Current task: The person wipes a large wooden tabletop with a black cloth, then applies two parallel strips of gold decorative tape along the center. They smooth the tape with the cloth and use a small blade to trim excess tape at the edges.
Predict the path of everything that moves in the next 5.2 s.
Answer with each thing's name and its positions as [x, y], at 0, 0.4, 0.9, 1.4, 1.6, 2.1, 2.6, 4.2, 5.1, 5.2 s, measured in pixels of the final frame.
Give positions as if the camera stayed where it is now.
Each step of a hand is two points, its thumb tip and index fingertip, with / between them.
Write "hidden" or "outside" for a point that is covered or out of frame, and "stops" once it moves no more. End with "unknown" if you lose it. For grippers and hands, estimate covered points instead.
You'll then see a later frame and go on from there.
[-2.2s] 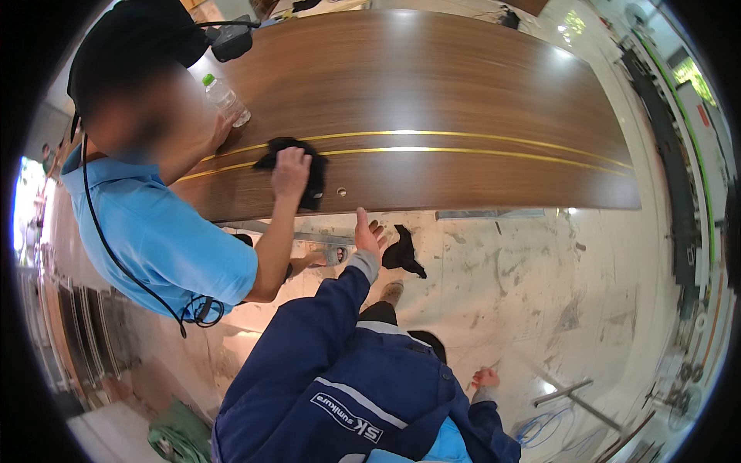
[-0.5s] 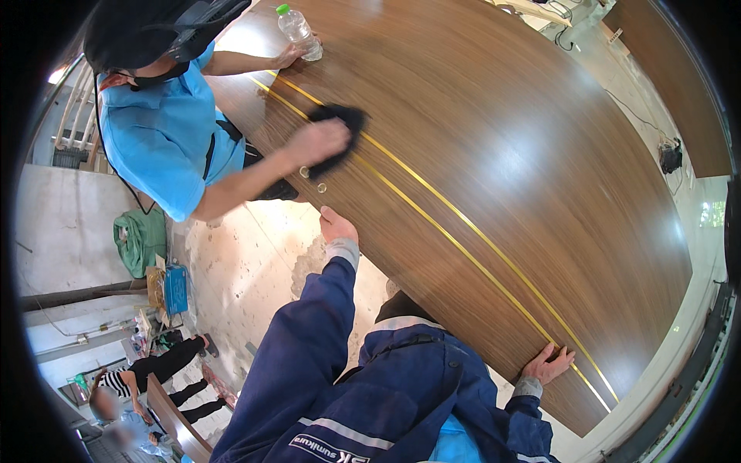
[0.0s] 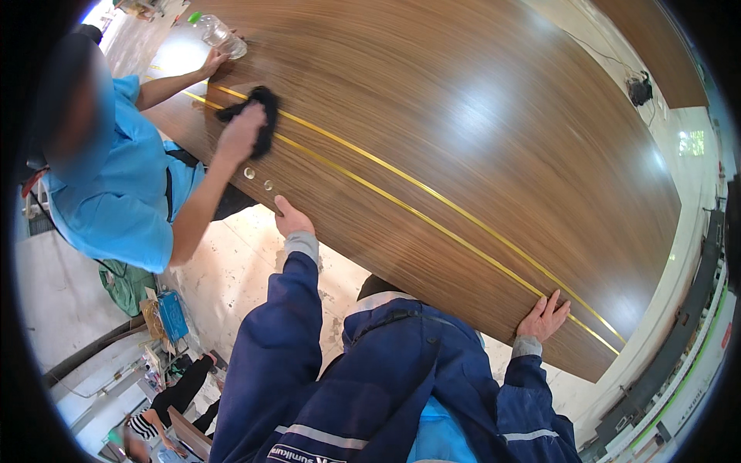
left hand: [274, 195]/[284, 202] [270, 196]/[279, 204] [268, 199]/[278, 203] [390, 206]/[381, 207] [403, 224]/[399, 219] [341, 181]/[337, 183] [370, 233]/[383, 227] [361, 215]/[372, 212] [393, 202]/[429, 203] [398, 210]/[431, 205]
right hand: [543, 299]/[560, 291] [541, 299]/[562, 294] [541, 300]/[561, 292] [537, 298]/[560, 292] [534, 299]/[559, 296] [529, 292]/[555, 293] [528, 293]/[550, 290] [534, 296]/[552, 287] unknown

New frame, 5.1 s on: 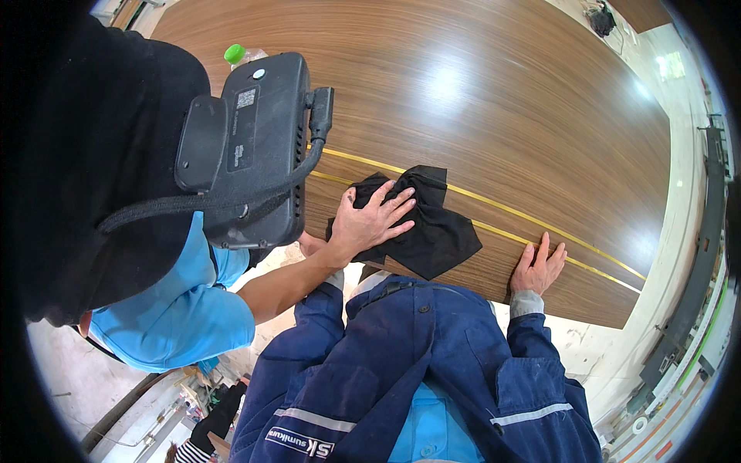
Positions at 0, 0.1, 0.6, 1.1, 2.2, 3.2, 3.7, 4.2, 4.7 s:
clear plastic bottle with green cap: [247, 58] [247, 58] hidden hidden hidden hidden [306, 207] [352, 231] hidden
left hand: [353, 186]/[386, 177] [360, 192]/[388, 178] [375, 205]/[396, 184] [369, 188]/[399, 173] [386, 179]/[433, 181] [427, 212]/[448, 204] [456, 250]/[480, 239] [460, 253]/[481, 235] [454, 248]/[476, 231]

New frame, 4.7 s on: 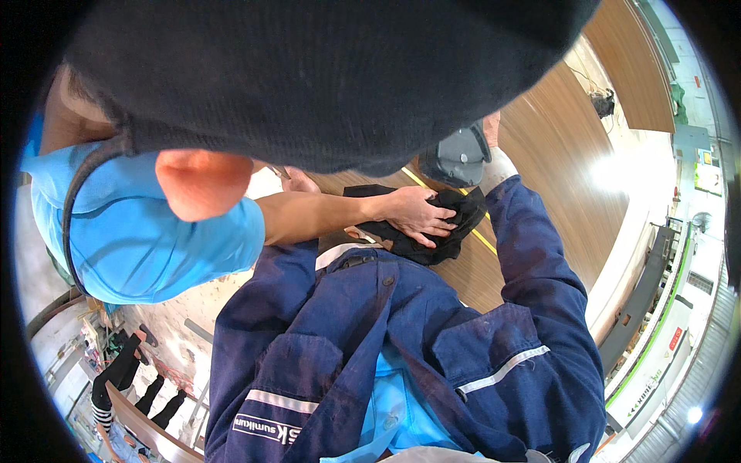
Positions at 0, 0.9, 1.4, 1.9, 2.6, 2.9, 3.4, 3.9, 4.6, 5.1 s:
left hand: [422, 235]/[447, 226] [421, 233]/[448, 227] [433, 229]/[440, 210] [376, 168]/[383, 154] [289, 163]/[289, 156] [278, 161]/[291, 157] [281, 162]/[292, 158] [282, 161]/[293, 159] [285, 163]/[293, 156] [283, 170]/[291, 161]
right hand: [443, 97]/[471, 81] [436, 151]/[438, 148] [396, 132]/[398, 131] [379, 125]/[385, 124] [419, 196]/[425, 181] [413, 201]/[422, 183] [376, 129]/[381, 124] [370, 115]/[376, 116] [388, 136]/[373, 124] [382, 134]/[368, 121]

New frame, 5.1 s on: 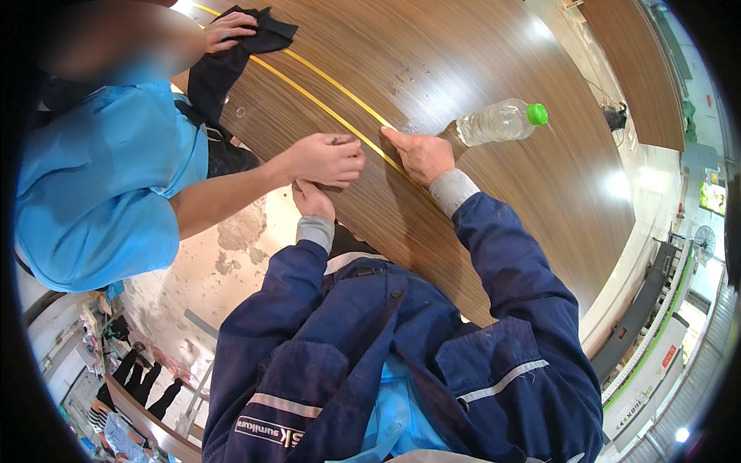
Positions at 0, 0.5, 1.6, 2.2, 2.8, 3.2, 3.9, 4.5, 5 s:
left hand: [293, 175]/[302, 165] [290, 173]/[310, 163] [291, 169]/[302, 162] [280, 170]/[291, 164] [279, 160]/[285, 166] [290, 155]/[299, 164] [301, 174]/[319, 186] [322, 318]/[296, 309] [305, 307]/[279, 298]
right hand: [399, 146]/[384, 131] [396, 147]/[383, 132] [407, 158]/[397, 144] [426, 194]/[419, 177] [498, 314]/[495, 315] [418, 241]/[457, 232] [471, 245]/[497, 243] [342, 286]/[345, 285] [327, 217]/[333, 224]

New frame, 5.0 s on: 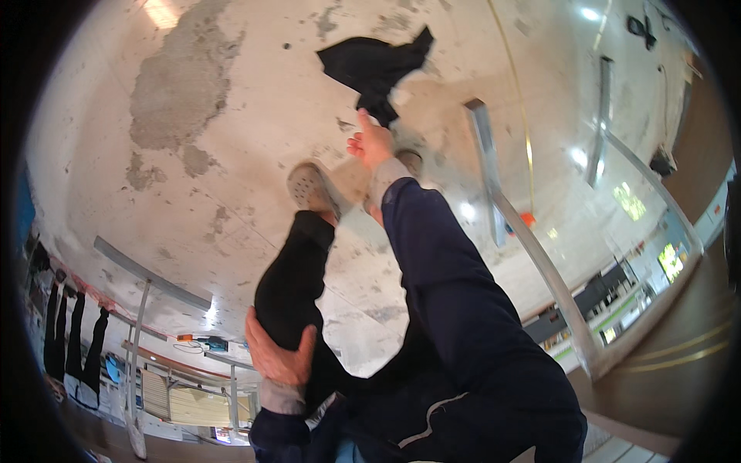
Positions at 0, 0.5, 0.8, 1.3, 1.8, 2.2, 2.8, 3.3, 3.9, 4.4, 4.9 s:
small black cloth: [373, 69] [312, 137] [358, 336] [385, 301] [377, 308] outside [611, 429] [659, 347] [590, 378] [611, 373] [626, 387]
small metal blade: [475, 207] [475, 207] [475, 207] [474, 195] [445, 256] [581, 397] [614, 360] stops
left hand: [310, 330]/[250, 307] [330, 346]/[272, 326] [371, 350]/[363, 334] [366, 348]/[352, 329] [376, 320]/[365, 314] outside [568, 440]/[573, 427] unknown
right hand: [359, 112]/[359, 125] [341, 225]/[347, 221] [395, 318]/[394, 323] [464, 198]/[464, 201] [446, 264]/[445, 264] [567, 402]/[567, 399] [579, 428]/[599, 414] [627, 379]/[630, 358] [578, 373]/[579, 373] [597, 363]/[602, 363] [624, 372]/[618, 374]

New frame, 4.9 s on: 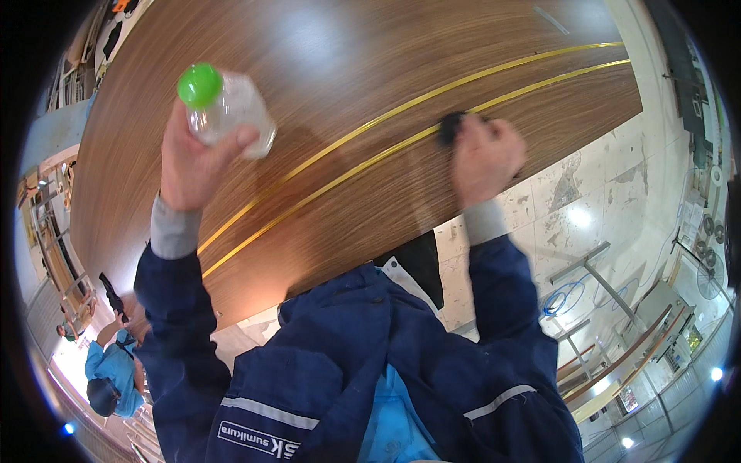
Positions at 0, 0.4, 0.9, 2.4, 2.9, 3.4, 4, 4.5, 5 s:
clear plastic bottle with green cap: [228, 111] [323, 30] [319, 21] [319, 21] [319, 21] [317, 16] [565, 90] outside outside
small black cloth: [455, 128] [430, 134] [375, 176] [307, 215] [389, 157] [525, 86] [584, 72] [523, 106] [528, 113]
left hand: [253, 131]/[230, 86] [360, 26]/outside [269, 103]/[229, 68] [214, 151]/[198, 126] [212, 147]/[193, 124] [341, 62]/[299, 16] [551, 113]/[512, 83] [455, 13]/outside [418, 3]/outside
right hand: [441, 129]/[452, 129] [411, 143]/[414, 145] [387, 178]/[372, 165] [313, 226]/[309, 221] [398, 138]/[401, 134] [528, 88]/[530, 90] [589, 69]/[590, 69] [521, 95]/[519, 95] [520, 117]/[517, 105]

